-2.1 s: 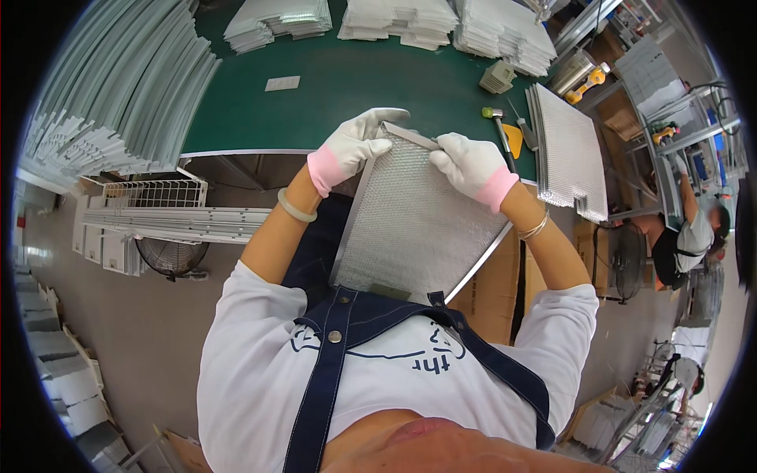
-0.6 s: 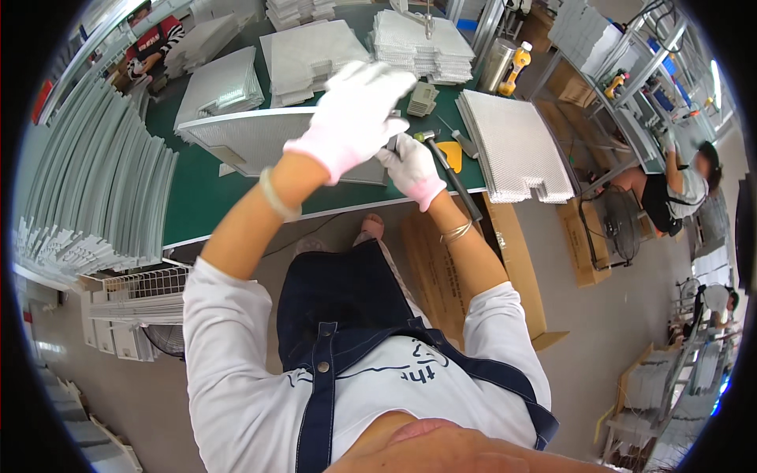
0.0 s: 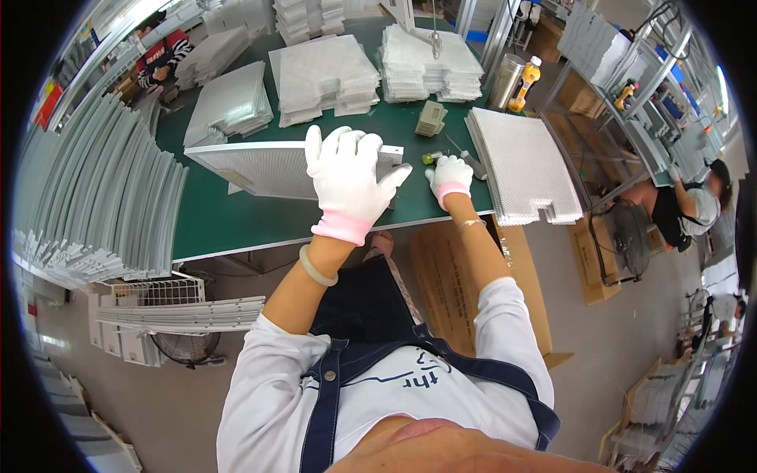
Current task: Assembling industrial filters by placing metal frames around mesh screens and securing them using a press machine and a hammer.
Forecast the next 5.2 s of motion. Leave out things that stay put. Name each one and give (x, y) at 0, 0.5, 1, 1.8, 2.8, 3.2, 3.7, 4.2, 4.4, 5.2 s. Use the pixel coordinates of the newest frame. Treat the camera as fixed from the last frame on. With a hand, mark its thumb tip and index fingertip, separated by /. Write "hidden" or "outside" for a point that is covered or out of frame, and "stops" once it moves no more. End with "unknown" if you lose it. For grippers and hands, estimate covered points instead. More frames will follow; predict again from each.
metal-framed mesh filter: (290, 169) (296, 163) (291, 161) (294, 157) (295, 157) (291, 155) (299, 153) (301, 150) stops
hammer with yellow-green tip: (447, 177) (454, 166) (465, 126) (474, 140) (431, 190) stops
gray press machine with power driver: (405, 12) (405, 12) (405, 12) (405, 12) (402, 11) (390, 20) (370, 40) (347, 51) (338, 52) (359, 49)
left hand: (402, 168)/(380, 142) (404, 158)/(378, 134) (404, 153)/(382, 134) (404, 150)/(386, 131) (410, 151)/(390, 138) (406, 139)/(387, 135) (410, 132)/(392, 124) (410, 127)/(405, 111) (409, 130)/(403, 114) (411, 127)/(406, 118)
right hand: (428, 169)/(443, 165) (464, 143)/(444, 153) (428, 120)/(438, 118) (450, 127)/(450, 127) outside outside outside outside outside outside

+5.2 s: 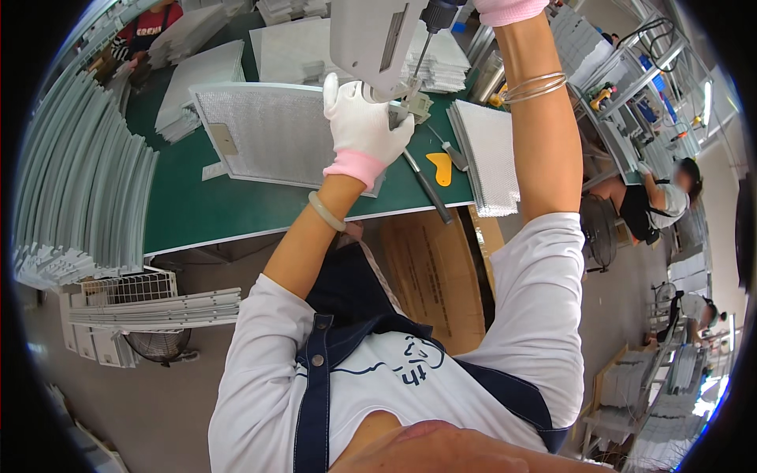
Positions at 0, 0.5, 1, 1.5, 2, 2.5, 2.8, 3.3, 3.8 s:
gray press machine with power driver: (382, 35) (388, 33) (393, 30) (399, 26) (389, 24) (406, 28) (375, 31) (372, 38) (366, 41)
left hand: (406, 117)/(400, 108) (406, 115)/(397, 94) (405, 116)/(396, 96) (407, 120)/(390, 105) (401, 120)/(394, 106) (404, 126)/(392, 95) (404, 126)/(396, 104) stops

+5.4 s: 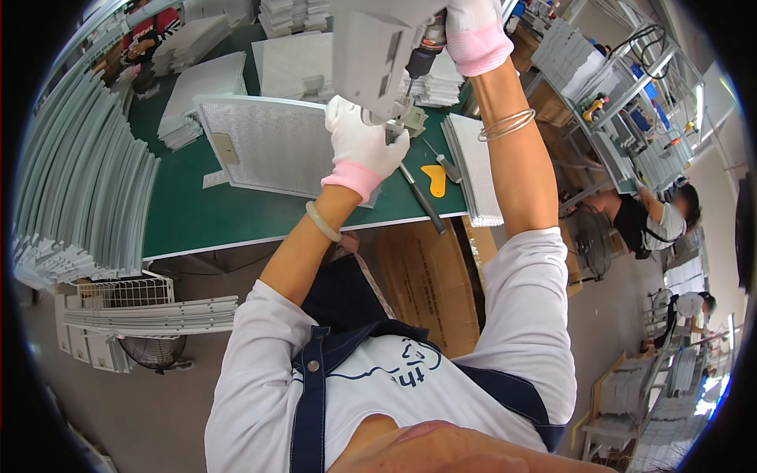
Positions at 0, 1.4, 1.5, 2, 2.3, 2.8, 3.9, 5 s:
metal-framed mesh filter: (293, 148) (387, 120) (388, 120) (396, 118) (400, 120) (398, 121) stops
gray press machine with power driver: (382, 53) hidden hidden outside outside outside outside outside
left hand: (402, 132)/(397, 119) (397, 52)/(404, 27) (399, 59)/(406, 28) (390, 64)/(367, 48) (403, 65)/(367, 56) (404, 70)/(365, 53) (407, 75)/(364, 65) (410, 75)/(365, 61)

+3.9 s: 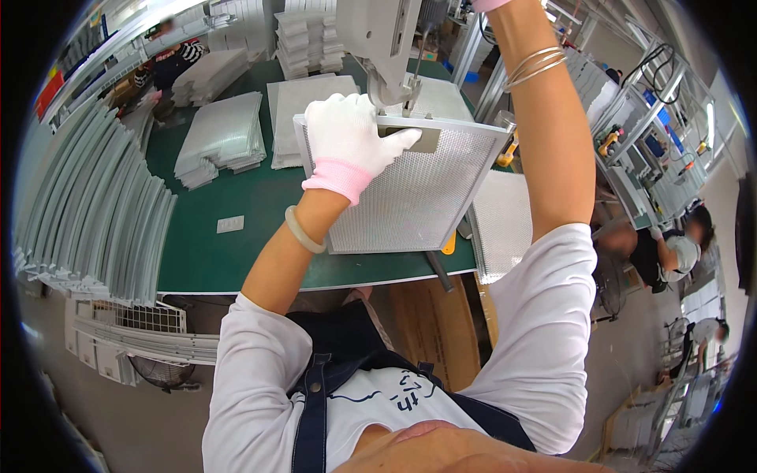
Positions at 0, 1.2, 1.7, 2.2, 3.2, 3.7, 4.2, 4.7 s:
metal-framed mesh filter: (400, 187) (396, 191) (394, 198) (249, 206) (294, 238) (303, 238) stops
hammer with yellow-green tip: (434, 263) (434, 263) (434, 263) (434, 263) (418, 237) (418, 268) (416, 262) (381, 194)
gray press machine with power driver: (382, 35) (389, 44) (436, 39) hidden hidden hidden hidden hidden
left hand: (408, 137)/(364, 126) (410, 138)/(365, 122) (382, 139)/(371, 120) (161, 229)/(167, 227) (221, 253)/(221, 255) (226, 258)/(218, 252) (231, 260)/(222, 253) (236, 267)/(229, 260)
right hand: outside outside outside (408, 206)/(412, 188) (404, 228)/(418, 227) (410, 262)/(414, 263) (408, 264)/(413, 265) (379, 187)/(386, 193)

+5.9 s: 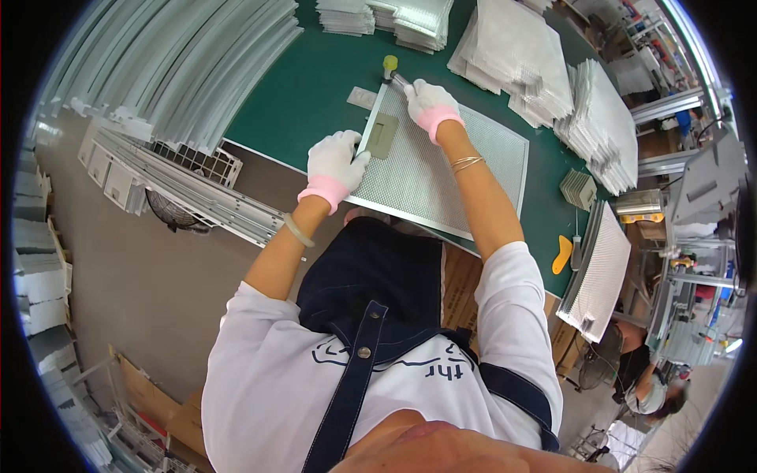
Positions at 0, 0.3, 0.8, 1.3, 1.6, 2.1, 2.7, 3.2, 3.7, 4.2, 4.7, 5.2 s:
hammer with yellow-green tip: (420, 99) (436, 133) (398, 192) (536, 218) (524, 232) (539, 227) (548, 247) stops
left hand: (366, 155)/(357, 145) (368, 139)/(360, 129) (371, 135)/(363, 123) (370, 129)/(360, 109) (371, 116)/(357, 109) (308, 124)/(315, 103) unknown
right hand: (408, 86)/(417, 95) (423, 129)/(427, 139) (385, 193)/(397, 194) (530, 204)/(525, 209) (525, 221)/(515, 225) (541, 224)/(543, 217) (488, 208)/(492, 198) (481, 218)/(483, 208) (460, 88)/(477, 64) (412, 28)/(427, 15) (418, 28)/(429, 25) (414, 28)/(429, 23)

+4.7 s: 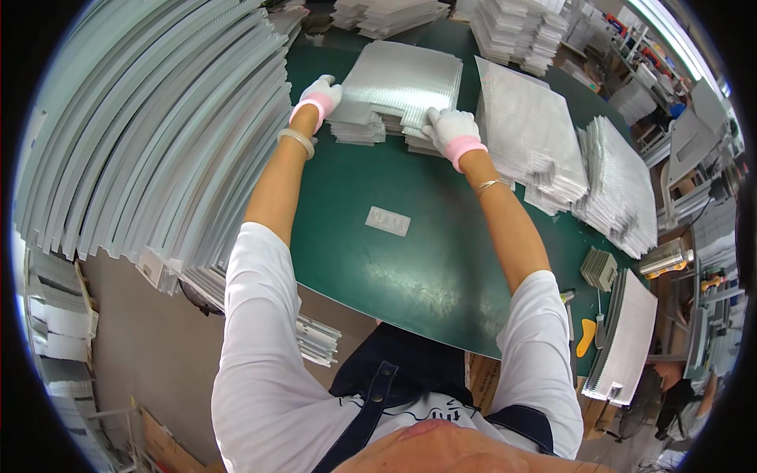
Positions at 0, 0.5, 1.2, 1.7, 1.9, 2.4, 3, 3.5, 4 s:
notched mesh sheet: (400, 83) (398, 80) (401, 66) (456, 153) (472, 272) (485, 272) (486, 280) (487, 272) (492, 281)
left hand: (336, 88)/(329, 80) (343, 84)/(329, 82) (348, 45)/(348, 44) (356, 218)/(352, 199) (401, 309)/(386, 271) (411, 295)/(407, 259) (411, 298)/(409, 265) (414, 293)/(414, 259) (438, 215)/(427, 186)
right hand: (426, 128)/(437, 122) (423, 128)/(437, 119) (433, 123)/(441, 116) (513, 221)/(514, 204) (511, 309)/(519, 298) (508, 311)/(533, 296) (508, 318)/(536, 303) (512, 313)/(539, 297) (577, 276)/(585, 263)

